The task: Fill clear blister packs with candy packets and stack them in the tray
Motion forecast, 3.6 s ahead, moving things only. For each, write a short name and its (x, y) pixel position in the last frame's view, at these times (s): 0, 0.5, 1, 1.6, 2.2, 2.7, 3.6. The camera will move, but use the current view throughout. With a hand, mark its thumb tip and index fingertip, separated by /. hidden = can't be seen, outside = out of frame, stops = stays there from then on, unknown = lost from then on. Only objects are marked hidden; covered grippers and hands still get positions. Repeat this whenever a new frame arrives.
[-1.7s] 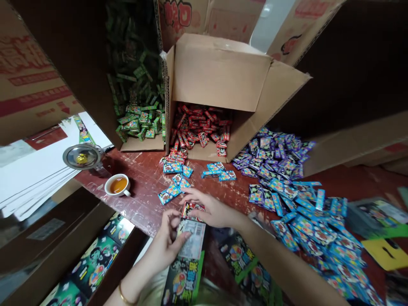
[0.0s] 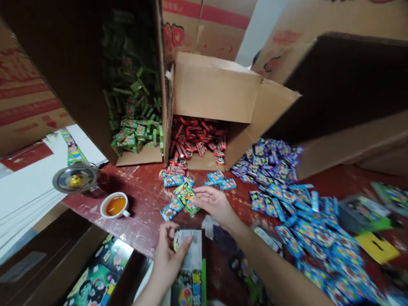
clear pack with black and green printed card: (187, 272) outside outside (208, 304) (207, 305) (208, 305) outside
green candy packet: (187, 198) (210, 241) (209, 251) (208, 247) hidden hidden hidden
left hand: (189, 235)/(178, 227) (211, 259)/(191, 232) (209, 261)/(201, 247) (206, 260)/(197, 244) (206, 261)/(198, 248) (203, 258)/(198, 240) (206, 243)/(206, 248)
right hand: (192, 202)/(193, 191) (216, 239)/(209, 230) (215, 260)/(206, 243) (224, 266)/(224, 245) (219, 262)/(219, 248) (216, 252)/(213, 248) (217, 248)/(215, 246)

